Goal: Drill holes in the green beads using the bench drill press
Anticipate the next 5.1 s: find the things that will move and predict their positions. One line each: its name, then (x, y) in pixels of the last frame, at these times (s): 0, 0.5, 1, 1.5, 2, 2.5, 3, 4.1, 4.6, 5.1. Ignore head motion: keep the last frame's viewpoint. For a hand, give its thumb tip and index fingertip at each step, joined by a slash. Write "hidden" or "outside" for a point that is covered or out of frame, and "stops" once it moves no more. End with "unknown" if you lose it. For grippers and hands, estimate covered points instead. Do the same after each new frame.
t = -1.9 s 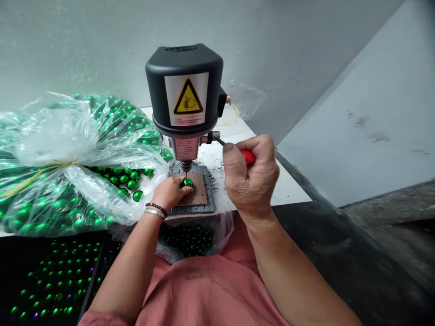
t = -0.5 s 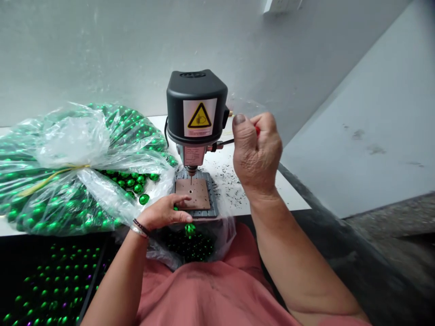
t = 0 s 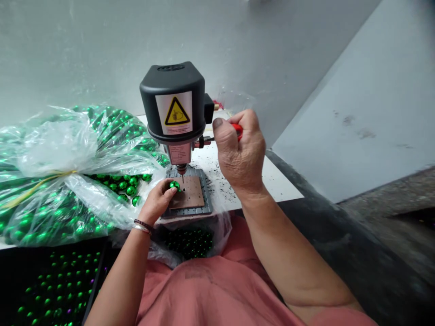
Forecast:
drill press lever with red knob: (236, 130) (236, 132) (234, 152) (229, 169) (235, 125) (236, 120) (235, 128) (236, 134) (237, 138) (231, 164)
shiny green bead: (175, 187) (183, 185) (185, 186) (184, 186) (181, 186) (182, 260) hidden hidden hidden hidden
left hand: (177, 189)/(177, 182) (184, 191)/(181, 179) (187, 192)/(188, 182) (187, 192)/(188, 182) (186, 192)/(185, 183) (138, 177)/(138, 171) (145, 185)/(138, 179) (182, 193)/(180, 183) (186, 192)/(186, 187) (186, 192)/(186, 189)
right hand: (217, 118)/(223, 131) (220, 122)/(223, 131) (218, 145)/(226, 153) (217, 163)/(220, 164) (217, 124)/(224, 134) (217, 109)/(225, 121) (217, 117)/(224, 129) (218, 124)/(223, 133) (218, 130)/(225, 137) (217, 157)/(222, 159)

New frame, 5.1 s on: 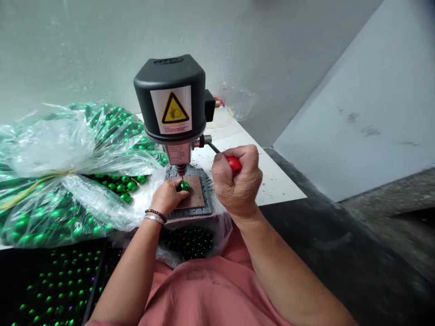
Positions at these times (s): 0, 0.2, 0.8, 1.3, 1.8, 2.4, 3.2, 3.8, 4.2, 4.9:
drill press lever with red knob: (233, 165) (232, 170) (237, 127) (239, 133) (239, 135) (239, 138) (238, 102) (238, 150) (233, 169) (238, 116)
shiny green bead: hidden hidden hidden (169, 194) (178, 189) (180, 187) (181, 186) (184, 187) (184, 187) (180, 191)
left hand: (186, 192)/(186, 189) (186, 192)/(185, 189) (185, 194)/(183, 190) (166, 178)/(168, 186) (180, 191)/(179, 183) (184, 191)/(182, 181) (183, 190)/(181, 181) (187, 192)/(185, 180) (187, 192)/(185, 180) (184, 199)/(184, 188)
right hand: (218, 158)/(224, 160) (218, 162)/(221, 163) (220, 122)/(228, 133) (218, 121)/(227, 132) (219, 126)/(228, 135) (220, 128)/(228, 135) (212, 92)/(232, 110) (220, 141)/(228, 149) (218, 162)/(221, 163) (221, 106)/(226, 122)

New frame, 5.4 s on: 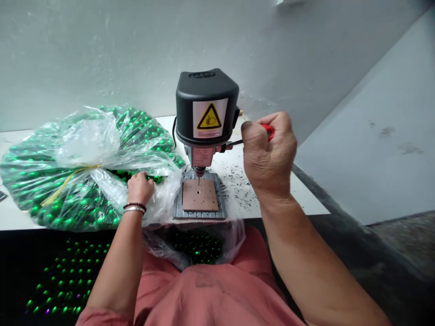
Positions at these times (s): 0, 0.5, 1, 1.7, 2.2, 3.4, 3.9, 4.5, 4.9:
drill press lever with red knob: (267, 132) (267, 137) (268, 139) (267, 133) (269, 112) (255, 176) (264, 151) (267, 127) (267, 128)
shiny green bead: hidden (154, 175) (193, 191) (192, 190) (196, 188) (198, 189) (198, 189) hidden hidden
shiny green bead: hidden hidden (186, 209) hidden hidden hidden hidden (184, 195) (190, 190)
left hand: (152, 181)/(148, 176) (161, 177)/(158, 171) (198, 196)/(194, 186) (198, 193)/(194, 190) (198, 190)/(195, 184) (201, 194)/(197, 185) (200, 194)/(197, 187) (178, 174)/(182, 187) (195, 195)/(193, 186)
right hand: (248, 122)/(253, 133) (248, 126)/(254, 136) (249, 128)/(256, 137) (250, 119)/(255, 133) (244, 103)/(260, 121) (241, 169)/(244, 170) (246, 144)/(250, 152) (250, 116)/(256, 131) (249, 120)/(257, 132)

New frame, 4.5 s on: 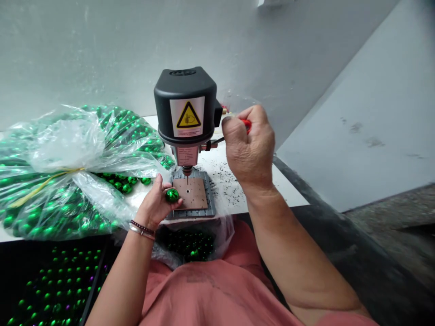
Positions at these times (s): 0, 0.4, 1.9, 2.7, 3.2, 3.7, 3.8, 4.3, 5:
drill press lever with red knob: (245, 125) (245, 126) (241, 98) (243, 101) (245, 139) (238, 169) (237, 173) (231, 183) (245, 134)
shiny green bead: (172, 195) (180, 189) (186, 186) (192, 186) (189, 188) (189, 189) (189, 189) (187, 189) (182, 266)
left hand: (165, 174)/(170, 186) (184, 194)/(182, 185) (184, 191)/(187, 186) (191, 192)/(189, 183) (191, 192)/(188, 185) (191, 193)/(188, 183) (191, 193)/(187, 183) (191, 192)/(187, 183) (148, 181)/(151, 176)
right hand: (229, 115)/(235, 129) (228, 119)/(236, 131) (222, 90)/(238, 108) (223, 92)/(239, 109) (226, 129)/(236, 138) (224, 162)/(228, 166) (224, 165)/(227, 166) (219, 175)/(225, 172) (227, 124)/(234, 135)

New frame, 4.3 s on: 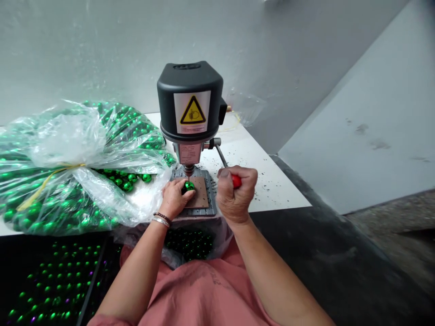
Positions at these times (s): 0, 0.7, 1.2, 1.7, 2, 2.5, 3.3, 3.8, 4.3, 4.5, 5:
drill press lever with red knob: (235, 181) (252, 130) (253, 132) (253, 135) (251, 135) (252, 135) (252, 137) (252, 140) (246, 160) (246, 161) (246, 163)
shiny green bead: (189, 187) (183, 265) hidden hidden hidden hidden hidden hidden hidden hidden hidden
shiny green bead: hidden hidden hidden (142, 176) (179, 188) (183, 189) (186, 185) stops
left hand: (193, 190)/(189, 181) (150, 178)/(152, 173) (156, 178)/(147, 173) (158, 175)/(150, 168) (180, 184)/(183, 180) (184, 193)/(182, 179) (189, 189)/(185, 180) (191, 193)/(188, 182) stops
right hand: (223, 173)/(228, 170) (233, 119)/(240, 131) (235, 122)/(241, 134) (235, 123)/(241, 134) (232, 123)/(240, 134) (234, 125)/(240, 135) (233, 128)/(239, 136) (233, 130)/(239, 138) (228, 151)/(236, 155) (228, 153)/(236, 157) (228, 154)/(236, 159)

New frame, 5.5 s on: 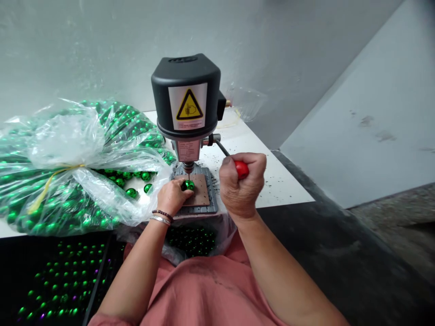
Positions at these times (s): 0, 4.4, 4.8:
drill press lever with red knob: (241, 170) (250, 142) (250, 143)
shiny green bead: (189, 186) (178, 217) (184, 217)
left hand: (191, 191)/(186, 183) (182, 225)/(178, 210) (187, 226)/(185, 205)
right hand: (225, 163)/(230, 162) (228, 134)/(237, 138) (228, 134)/(237, 139)

